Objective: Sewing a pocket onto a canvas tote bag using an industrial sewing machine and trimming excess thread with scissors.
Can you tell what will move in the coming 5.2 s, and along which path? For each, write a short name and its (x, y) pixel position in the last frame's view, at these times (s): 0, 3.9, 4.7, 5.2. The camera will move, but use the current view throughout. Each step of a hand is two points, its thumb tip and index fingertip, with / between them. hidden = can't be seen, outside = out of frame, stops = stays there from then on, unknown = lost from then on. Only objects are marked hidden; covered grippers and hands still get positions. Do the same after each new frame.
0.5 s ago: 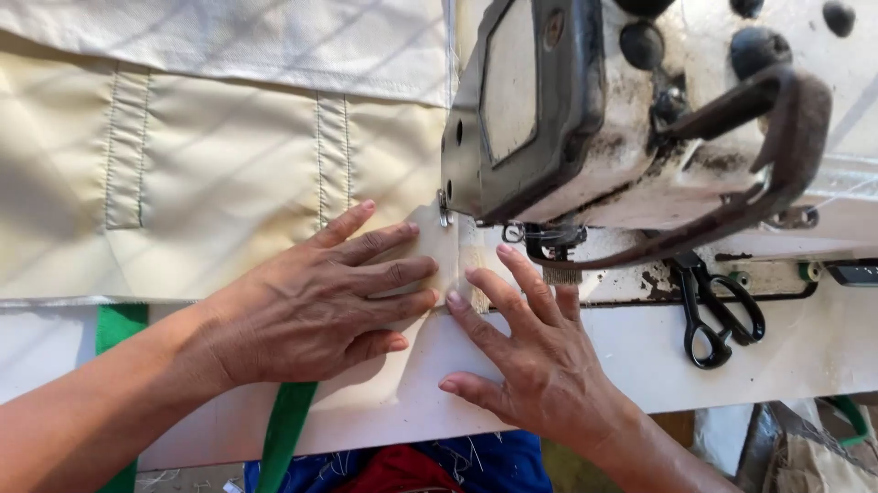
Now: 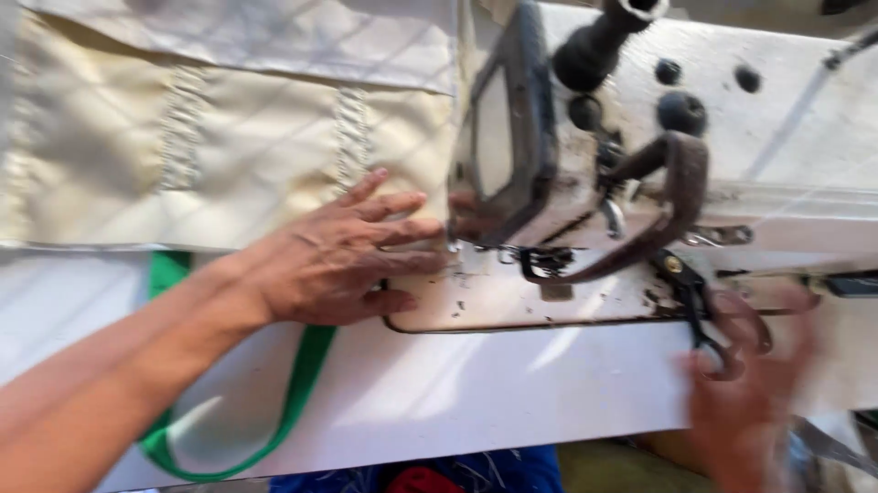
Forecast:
cream canvas tote bag with green handles: (247, 82) outside (46, 371) outside
black tailor's scissors: (693, 301) hidden hidden (688, 334)
left hand: (410, 297)/(446, 261) (57, 297)/(76, 313) (217, 273)/(280, 254) (174, 220)/(167, 241)

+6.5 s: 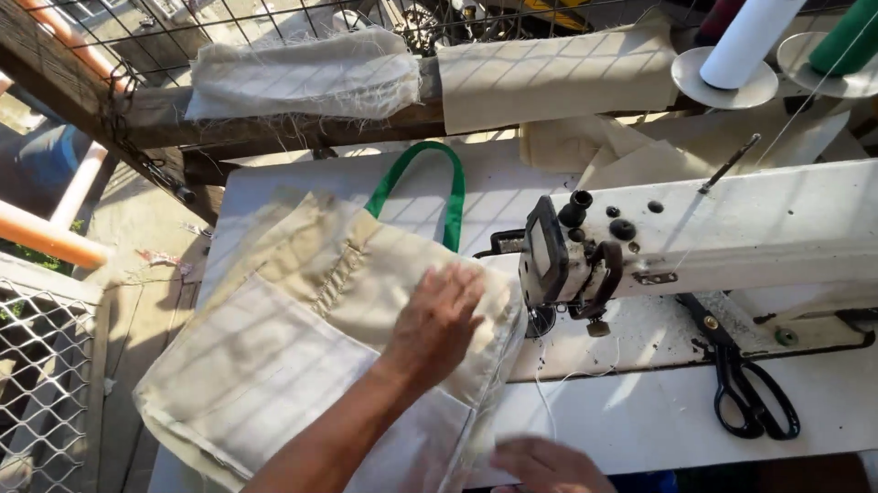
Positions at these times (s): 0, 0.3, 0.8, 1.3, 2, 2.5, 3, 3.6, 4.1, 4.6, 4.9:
cream canvas tote bag with green handles: (336, 329) (287, 364) (288, 368) (286, 369) (312, 346) (305, 356) (316, 351) (317, 340) (315, 355) stops
left hand: (479, 317)/(484, 281) (454, 396)/(466, 353) (528, 362)/(540, 331) (450, 376)/(442, 347) (424, 466)/(401, 445) (348, 450)/(360, 410) (426, 478)/(410, 441) (463, 473)/(435, 419) (415, 451)/(429, 428) (437, 443)/(442, 420) (453, 429)/(443, 406)
right hand: (504, 489)/(490, 459) (615, 336)/(632, 336) (546, 343)/(545, 339) (622, 331)/(620, 330) (479, 397)/(471, 388) outside (513, 441)/(516, 403) (569, 413)/(567, 383) (478, 398)/(482, 394) (496, 397)/(481, 398) (494, 401)/(475, 387)

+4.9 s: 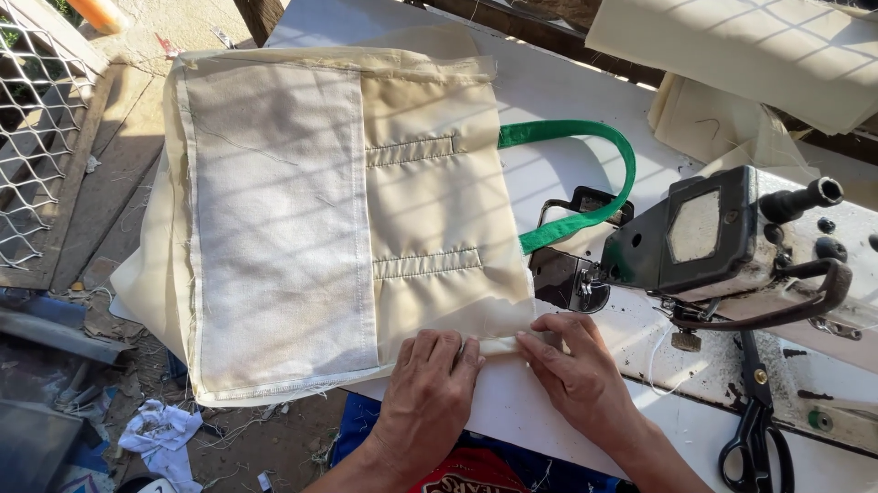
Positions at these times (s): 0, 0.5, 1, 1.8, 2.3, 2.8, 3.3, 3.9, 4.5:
cream canvas tote bag with green handles: (361, 222) (364, 221) (366, 220) (364, 220) (365, 220) (365, 191) (372, 179) (380, 336) (407, 359)
left hand: (476, 361)/(474, 334) (461, 360)/(477, 337) (481, 358)/(470, 355) (475, 343)/(455, 351) (467, 333)/(518, 325) (487, 341)/(510, 344) (503, 348)/(528, 342) (570, 347)/(601, 308) (573, 352)/(589, 307)
right hand: (529, 352)/(517, 332) (533, 354)/(523, 342) (536, 355)/(528, 348) (533, 345)/(544, 352) (533, 341)/(545, 350) (541, 338)/(551, 343) (608, 304)/(614, 280) (577, 356)/(586, 318) (575, 353)/(592, 307)

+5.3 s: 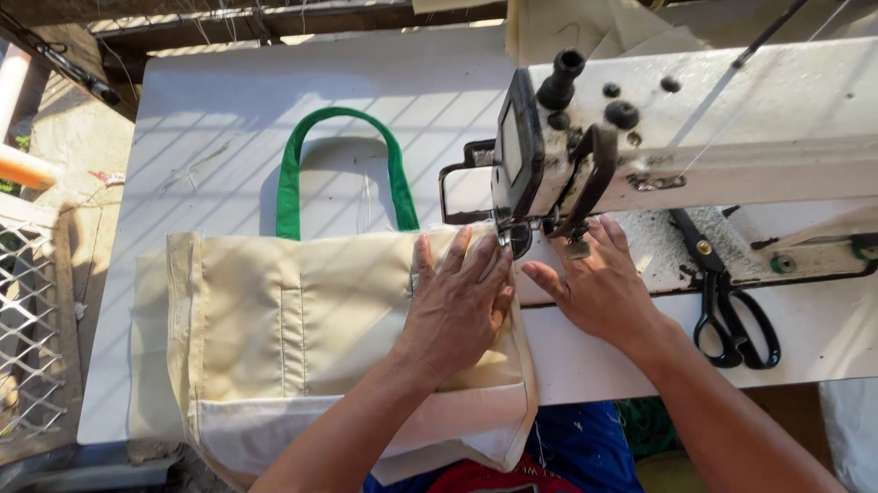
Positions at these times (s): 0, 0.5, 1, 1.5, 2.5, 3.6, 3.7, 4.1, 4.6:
cream canvas tote bag with green handles: (350, 377) (350, 336) (337, 339) (341, 385) (341, 361) (343, 372) (345, 371) (345, 372) (357, 360)
left hand: (508, 293)/(507, 253) (517, 286)/(518, 245) (513, 282)/(516, 244) (511, 410)/(510, 392) (501, 465)/(497, 457) (516, 464)/(498, 452) (517, 462)/(501, 456) (495, 443)/(504, 442) (540, 439)/(531, 454)

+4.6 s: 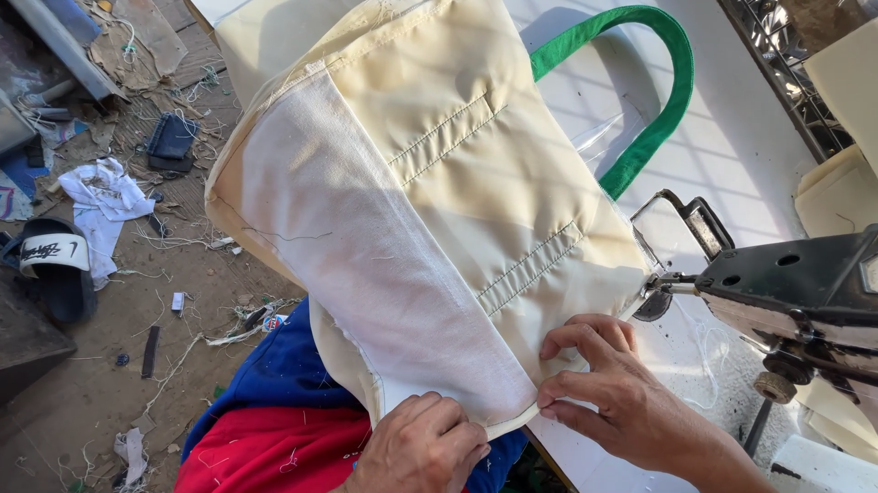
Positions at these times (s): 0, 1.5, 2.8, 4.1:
cream canvas tote bag with green handles: (432, 226) (436, 233) (458, 235) (425, 238)
left hand: (485, 443)/(470, 447) (532, 446)/(475, 437) (621, 326)/(634, 319) (554, 370)/(573, 366)
right hand: (543, 406)/(543, 407) (532, 440)/(531, 418) (508, 451)/(519, 407) (521, 461)/(516, 422)

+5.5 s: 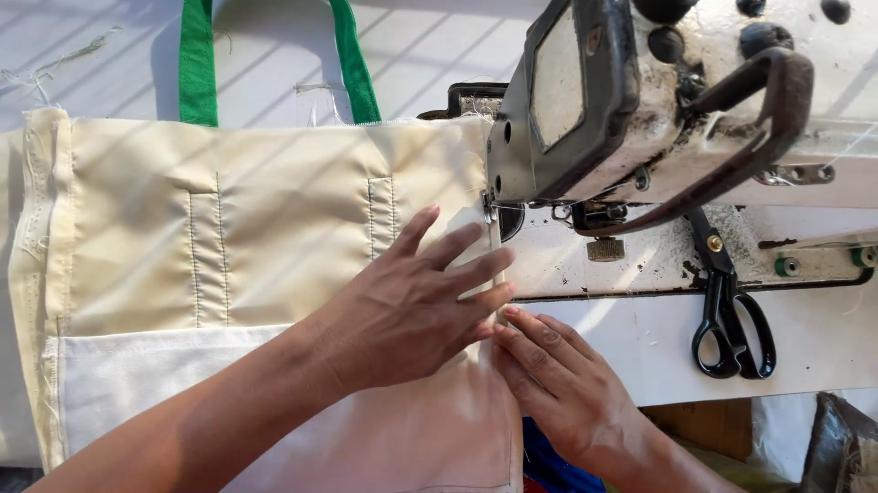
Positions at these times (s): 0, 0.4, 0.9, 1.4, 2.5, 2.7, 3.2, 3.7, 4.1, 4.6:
cream canvas tote bag with green handles: (274, 322) (276, 325) (298, 315) (275, 312) (279, 267) (283, 244) (286, 241) (279, 210) (304, 171) (273, 183)
left hand: (495, 331)/(506, 292) (473, 336)/(487, 296) (479, 327)/(492, 295) (474, 315)/(487, 303) (482, 288)/(494, 258) (475, 258)/(498, 235) (443, 285)/(454, 210) (342, 422)/(286, 314) (482, 461)/(428, 352) (428, 398)/(432, 410)
right hand: (508, 370)/(490, 347) (501, 379)/(484, 352) (517, 376)/(489, 349) (528, 394)/(485, 354) (521, 331)/(496, 305) (515, 290)/(493, 270) (504, 296)/(487, 280) (498, 307)/(481, 277) (481, 303)/(474, 278) (479, 328)/(469, 282)

